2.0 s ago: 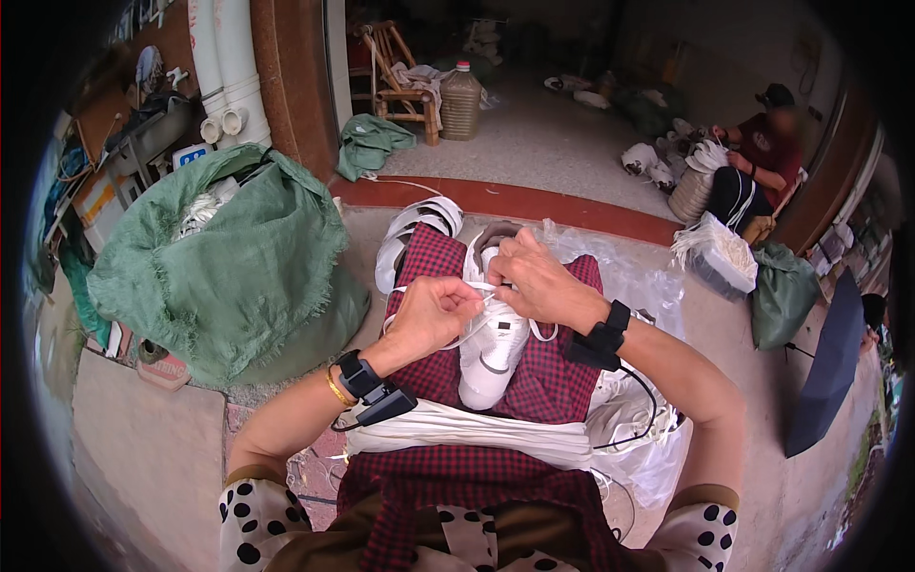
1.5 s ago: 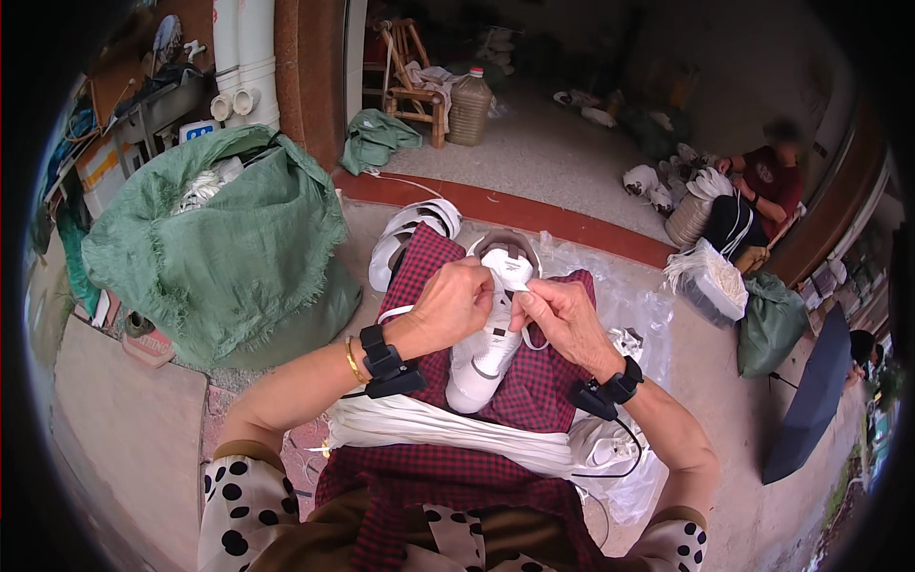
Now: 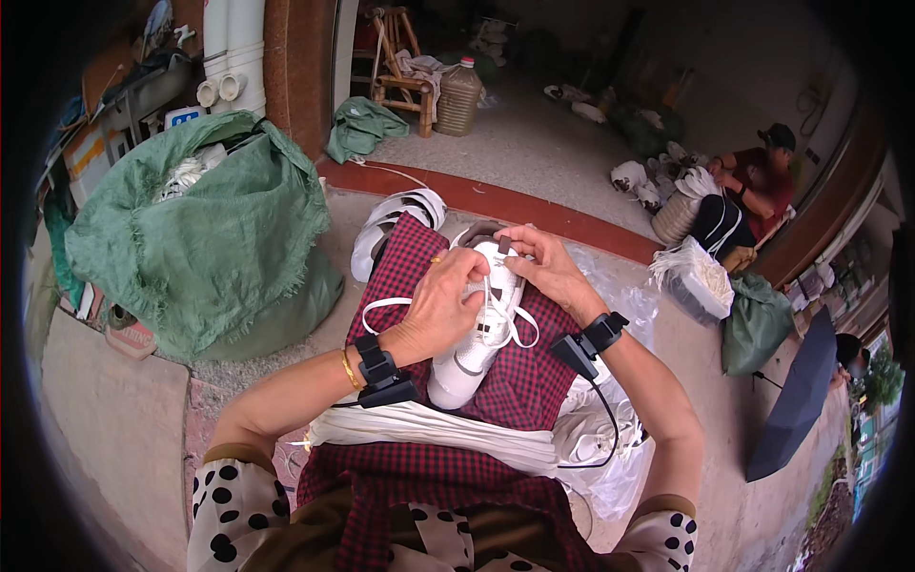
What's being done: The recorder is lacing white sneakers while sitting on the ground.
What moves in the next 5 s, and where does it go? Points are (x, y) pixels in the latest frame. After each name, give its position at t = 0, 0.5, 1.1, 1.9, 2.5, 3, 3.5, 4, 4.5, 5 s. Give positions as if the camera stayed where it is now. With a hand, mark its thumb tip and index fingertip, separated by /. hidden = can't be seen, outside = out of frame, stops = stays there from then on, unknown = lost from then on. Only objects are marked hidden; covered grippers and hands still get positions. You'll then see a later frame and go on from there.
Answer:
white shoelace: (492, 303) (490, 310) (513, 295) (491, 302) (491, 303) (490, 301) (491, 297) (491, 303) (491, 299) (490, 295)
left hand: (478, 295)/(479, 269) (478, 293)/(505, 224) (482, 266)/(511, 233) (444, 296)/(454, 283) (450, 306)/(452, 299) (451, 301)/(457, 291) (442, 306)/(452, 287) (442, 298)/(451, 288) (439, 282)/(450, 271) (448, 276)/(427, 287)
right hand: (508, 262)/(496, 238) (523, 286)/(522, 256) (657, 282)/(659, 278) (529, 290)/(532, 298) (517, 284)/(521, 299) (513, 293)/(529, 304) (554, 289)/(551, 277) (528, 356)/(515, 351) (530, 344)/(517, 333) (546, 296)/(538, 266)

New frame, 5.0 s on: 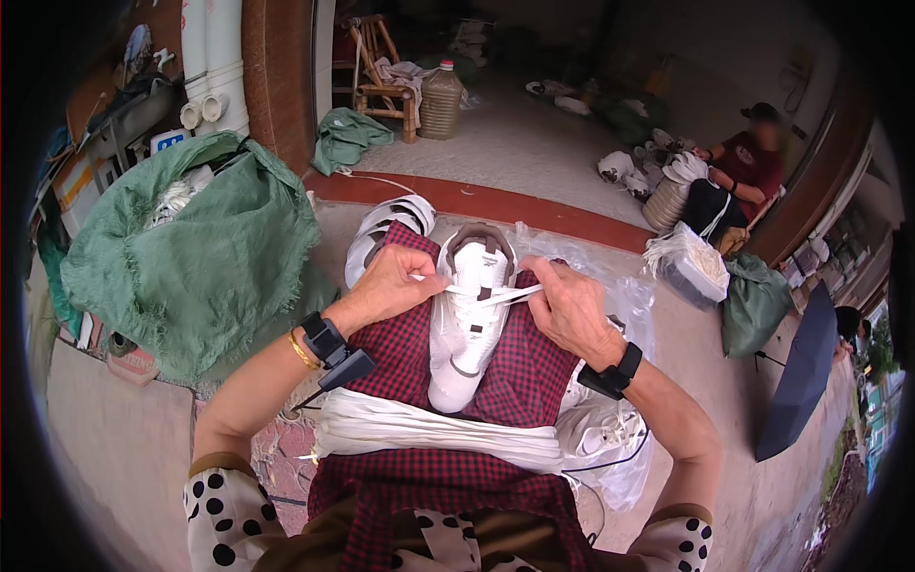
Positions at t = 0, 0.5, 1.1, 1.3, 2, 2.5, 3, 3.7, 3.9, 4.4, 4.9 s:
white shoelace: (483, 296) (455, 282) (489, 298) (503, 292) (481, 296) (481, 296) (477, 298) (474, 296) (474, 300) (487, 297) (514, 310)
left hand: (442, 280)/(422, 292) (359, 255)/(357, 262) (465, 281)/(461, 250) (469, 280)/(464, 247) (436, 270)/(466, 231) (447, 271)/(475, 246) (446, 275)/(439, 267) (426, 301)/(433, 279) (431, 295)/(439, 285) (261, 212)/(268, 204) (175, 186)/(176, 176)
right hand: (540, 293)/(530, 264) (521, 301)/(511, 282) (513, 290)/(520, 303) (532, 292)/(545, 299) (483, 261)/(492, 259) (483, 269)/(478, 259) (512, 272)/(521, 280) (516, 317)/(521, 302) (526, 310)/(534, 304) (686, 327)/(690, 324) (727, 343)/(726, 338)

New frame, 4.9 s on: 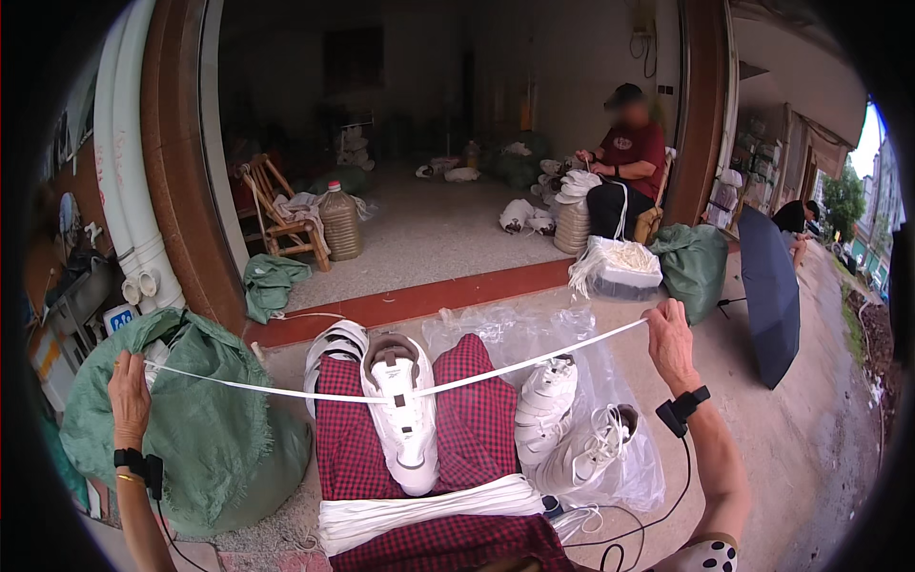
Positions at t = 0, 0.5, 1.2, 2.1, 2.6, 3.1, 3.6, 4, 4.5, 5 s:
left hand: (140, 367)/(138, 359) (265, 368)/(268, 354) (365, 401)/(368, 395) (371, 402)/(375, 378) (362, 402)/(374, 386) (366, 413)/(373, 396) (380, 400)/(379, 393) (384, 395)/(383, 394) (407, 332)/(409, 340) (290, 334)/(295, 346)
right hand: (650, 324)/(648, 319) (482, 329)/(478, 325) (430, 390)/(439, 384) (423, 393)/(426, 374) (431, 390)/(419, 383) (429, 385)/(420, 385) (420, 387)/(421, 377) (387, 300)/(393, 316) (392, 301)/(385, 308) (475, 297)/(472, 314)

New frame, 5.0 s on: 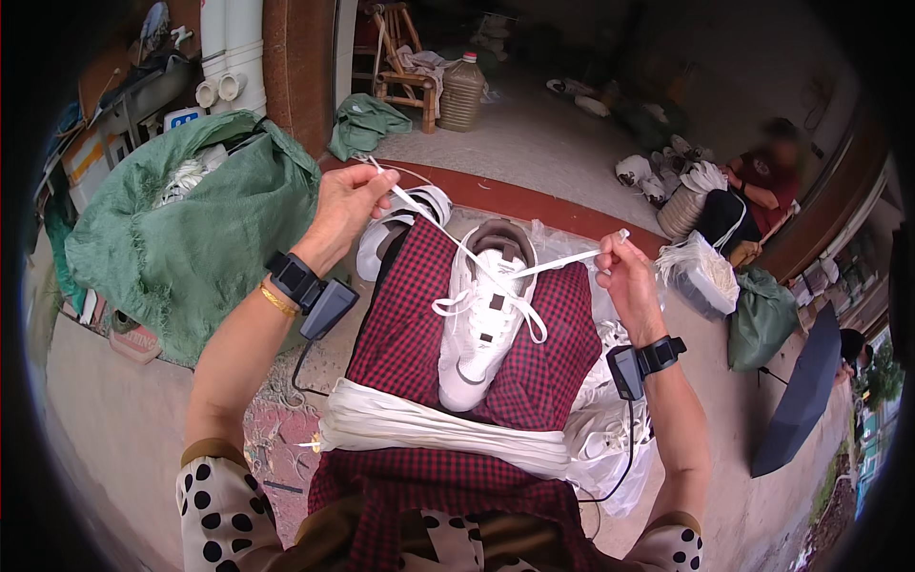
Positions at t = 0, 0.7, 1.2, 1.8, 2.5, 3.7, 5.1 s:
left hand: (394, 176)/(393, 192) (427, 298)/(431, 280) (423, 280)/(430, 262) (424, 245)/(424, 240) (449, 288)/(444, 281) (447, 302)/(454, 297) (469, 281)/(465, 272)
right hand: (616, 235)/(604, 250) (535, 328)/(531, 316) (544, 301)/(536, 284) (556, 278)/(536, 268) (523, 282)/(528, 277) (540, 321)/(538, 314) (544, 287)/(552, 289)

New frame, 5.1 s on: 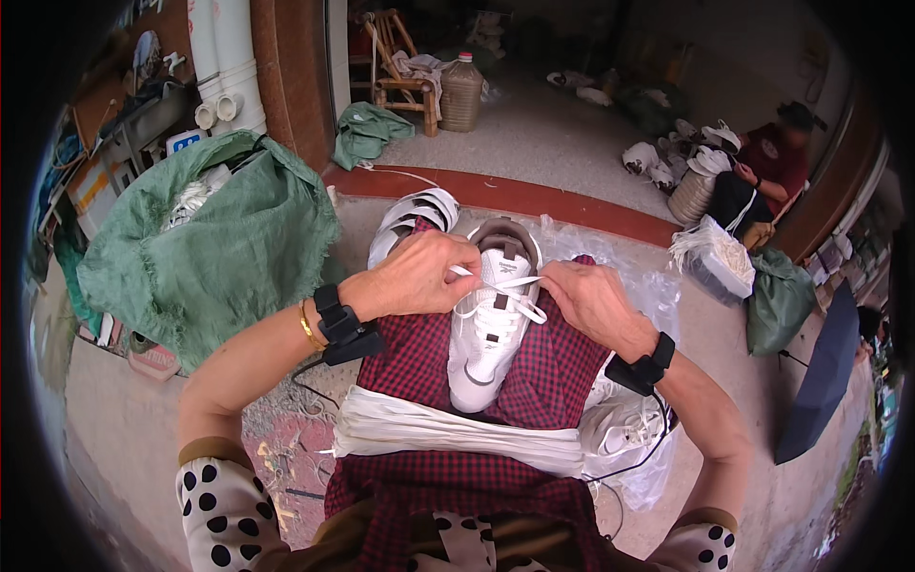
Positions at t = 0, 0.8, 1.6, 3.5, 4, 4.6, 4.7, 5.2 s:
left hand: (472, 283)/(467, 274) (457, 278)/(453, 266) (404, 263)/(413, 248) (455, 282)/(456, 277) (457, 284)/(457, 276) (468, 281)/(468, 263) (465, 280)/(465, 263) (461, 272)/(462, 267)
right hand: (548, 284)/(557, 285) (554, 285)/(555, 279) (594, 289)/(589, 279) (537, 293)/(544, 292) (540, 294)/(532, 271) (559, 270)/(532, 251) (543, 266)/(522, 252) (495, 272)/(491, 266)

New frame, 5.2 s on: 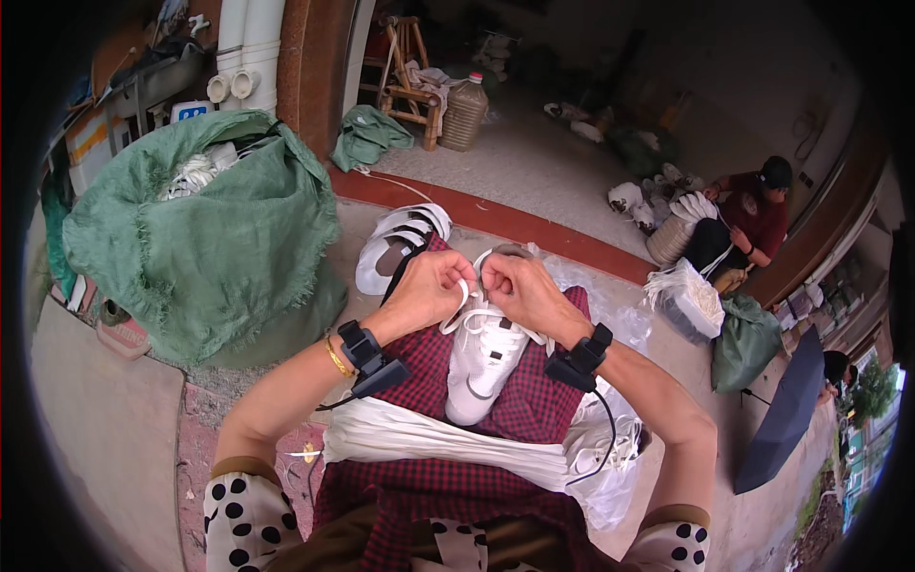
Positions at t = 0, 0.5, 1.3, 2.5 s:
white shoelace: (489, 316) (510, 311) (497, 310) (503, 307)
left hand: (465, 289)/(467, 284) (465, 293)/(471, 285) (470, 290)/(445, 297) (446, 265)/(441, 264)
right hand: (499, 293)/(496, 286) (598, 297)/(598, 293) (526, 323)/(522, 299) (549, 306)/(540, 288)

